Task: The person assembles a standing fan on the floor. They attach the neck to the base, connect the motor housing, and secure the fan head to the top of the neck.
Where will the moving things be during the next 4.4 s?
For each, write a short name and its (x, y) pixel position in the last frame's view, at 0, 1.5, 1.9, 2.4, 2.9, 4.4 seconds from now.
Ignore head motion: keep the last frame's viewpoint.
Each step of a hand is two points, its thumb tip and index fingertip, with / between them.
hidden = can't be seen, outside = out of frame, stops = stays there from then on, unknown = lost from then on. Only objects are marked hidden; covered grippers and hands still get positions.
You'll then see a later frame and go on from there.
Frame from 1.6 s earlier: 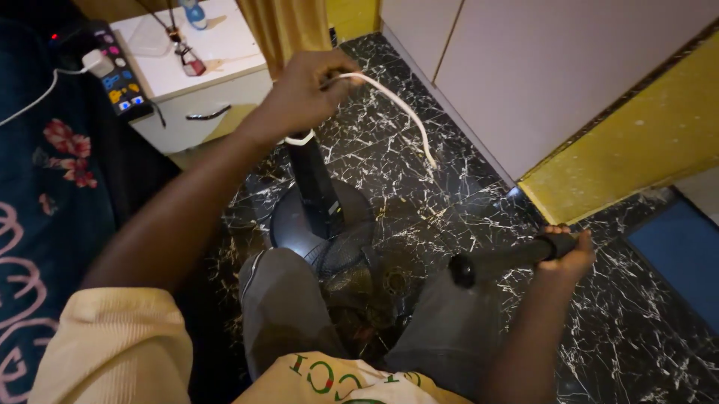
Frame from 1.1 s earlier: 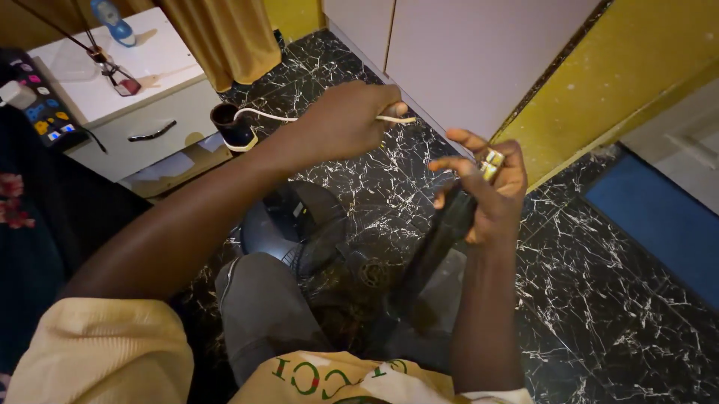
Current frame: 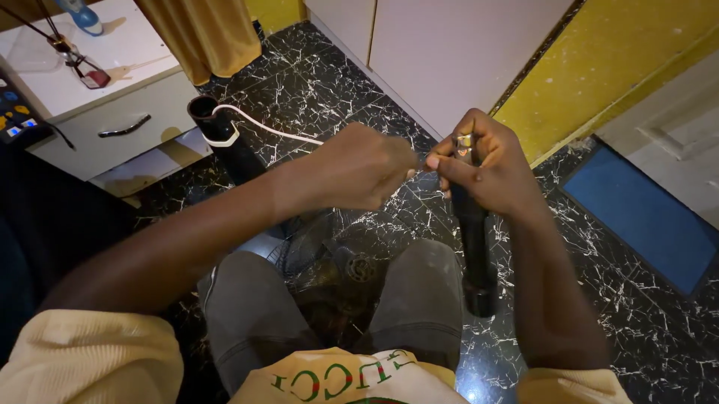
black fan neck tube: (474, 230) (439, 179) (412, 181) (391, 179) (356, 153) (304, 144)
white fan wire: (286, 135) (290, 125) (330, 171) (247, 125) (271, 130) hidden
left hand: (399, 175)/(406, 170) (385, 173)/(382, 165) (316, 175)/(310, 164) (337, 160)/(338, 152) (250, 133)/(257, 129) (269, 131)/(259, 100)
right hand: (431, 160)/(453, 149) (483, 194)/(479, 189) (463, 194)/(456, 191) (445, 193)/(436, 188) (410, 179)/(399, 175) (383, 157)/(375, 159)

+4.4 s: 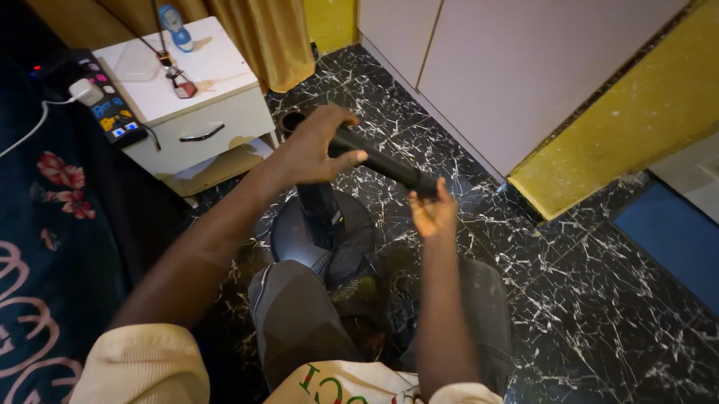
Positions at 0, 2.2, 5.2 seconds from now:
black fan neck tube: (376, 162) (299, 36) (294, 54)
left hand: (359, 148)/(352, 119) (308, 128)/(283, 96) (305, 146)/(296, 124)

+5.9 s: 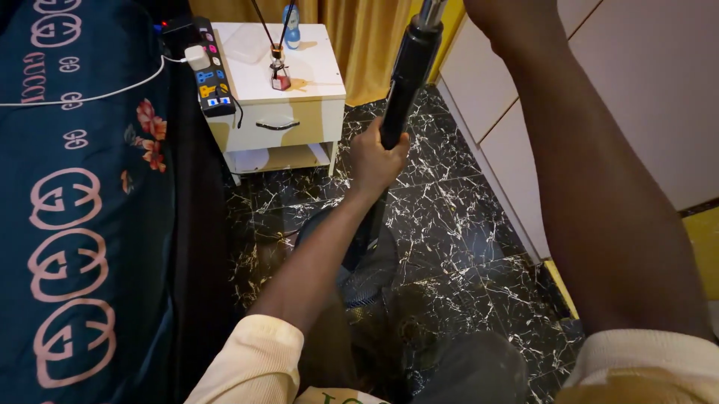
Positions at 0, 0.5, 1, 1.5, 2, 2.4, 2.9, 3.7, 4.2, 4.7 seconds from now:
black fan neck tube: (408, 81) (406, 75) (406, 79) (401, 97) (365, 109) hidden hidden hidden (394, 118) (392, 122)
black screw knob: outside outside outside outside outside outside outside (206, 206) (422, 181) (401, 174)
left hand: (407, 135)/(394, 129) (403, 134)/(391, 127) (413, 140)/(384, 115) (398, 48)/(380, 41) (394, 130)/(381, 110) (459, 197)/(445, 167) (273, 201)/(249, 180) (328, 154)/(305, 134) (396, 146)/(391, 131) (394, 147)/(390, 134)

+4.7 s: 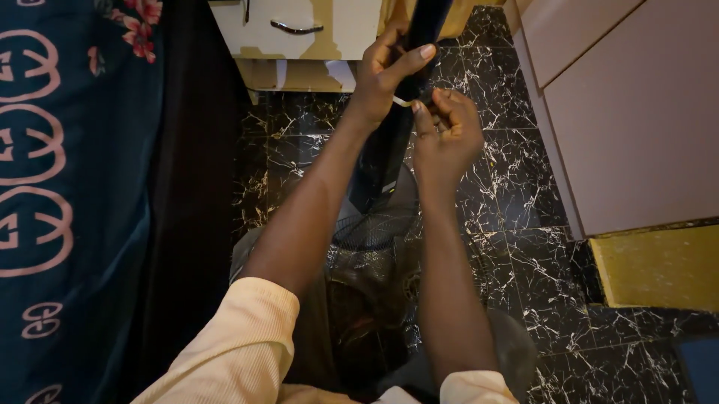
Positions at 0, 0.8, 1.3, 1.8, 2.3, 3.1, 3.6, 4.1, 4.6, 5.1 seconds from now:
black fan neck tube: (429, 20) outside outside outside (432, 6) outside outside outside outside outside
black screw knob: (430, 101) (426, 96) (424, 102) (422, 104) (432, 104) (424, 96) (426, 110) (417, 106) (415, 99) (409, 97)
right hand: (417, 107)/(432, 94) (425, 99)/(426, 104) (444, 85)/(423, 109) (416, 94)/(426, 102) (416, 90)/(430, 98) (442, 83)/(416, 110) (427, 86)/(426, 108) (410, 101)/(424, 108) (429, 83)/(412, 113) (432, 80)/(412, 109)

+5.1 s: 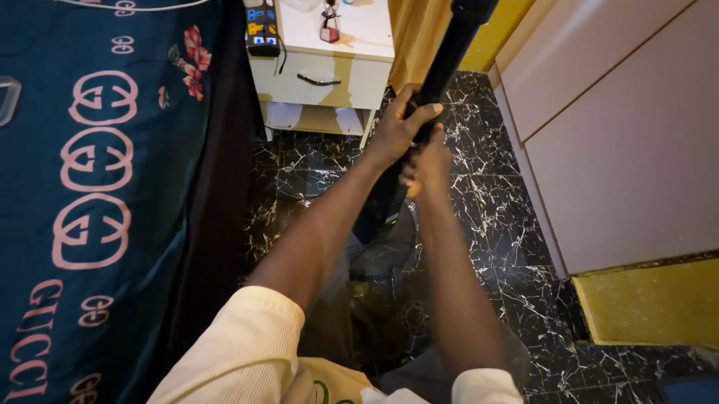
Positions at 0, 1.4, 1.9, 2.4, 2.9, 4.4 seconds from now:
black fan neck tube: (453, 47) (470, 21) (471, 31) (455, 39) hidden (470, 27)
black screw knob: hidden hidden hidden hidden (19, 257) (158, 267)
left hand: (441, 108)/(436, 100) (442, 105)/(436, 95) (443, 104)/(440, 93) (442, 102)/(437, 94) (443, 122)/(436, 97) (170, 283)/(143, 265)
right hand: (444, 125)/(425, 147) (446, 122)/(431, 140) (444, 121)/(434, 135) (434, 124)/(438, 127) (400, 116)/(400, 122) (262, 230)/(254, 215)

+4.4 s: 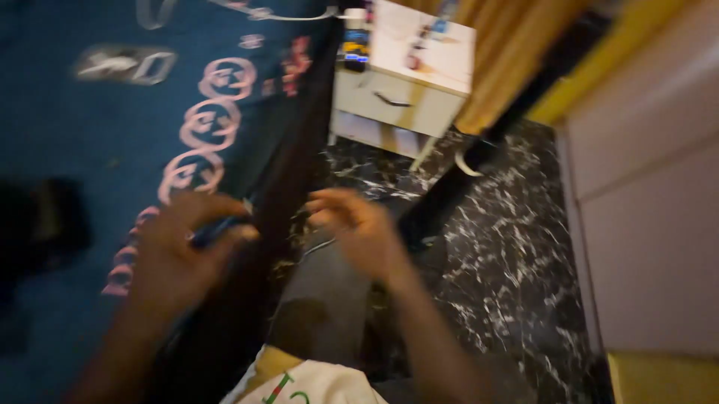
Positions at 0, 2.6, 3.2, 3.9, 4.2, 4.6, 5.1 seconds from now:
black screw knob: (225, 228) hidden hidden (594, 63) stops
left hand: (249, 234)/(236, 213) outside unknown
right hand: (325, 213)/(320, 199) (544, 48)/(552, 23) (529, 46)/(565, 38) (549, 48)/(577, 33) (622, 40)/(618, 38) (561, 43)/(566, 25) (547, 51)/(588, 47)

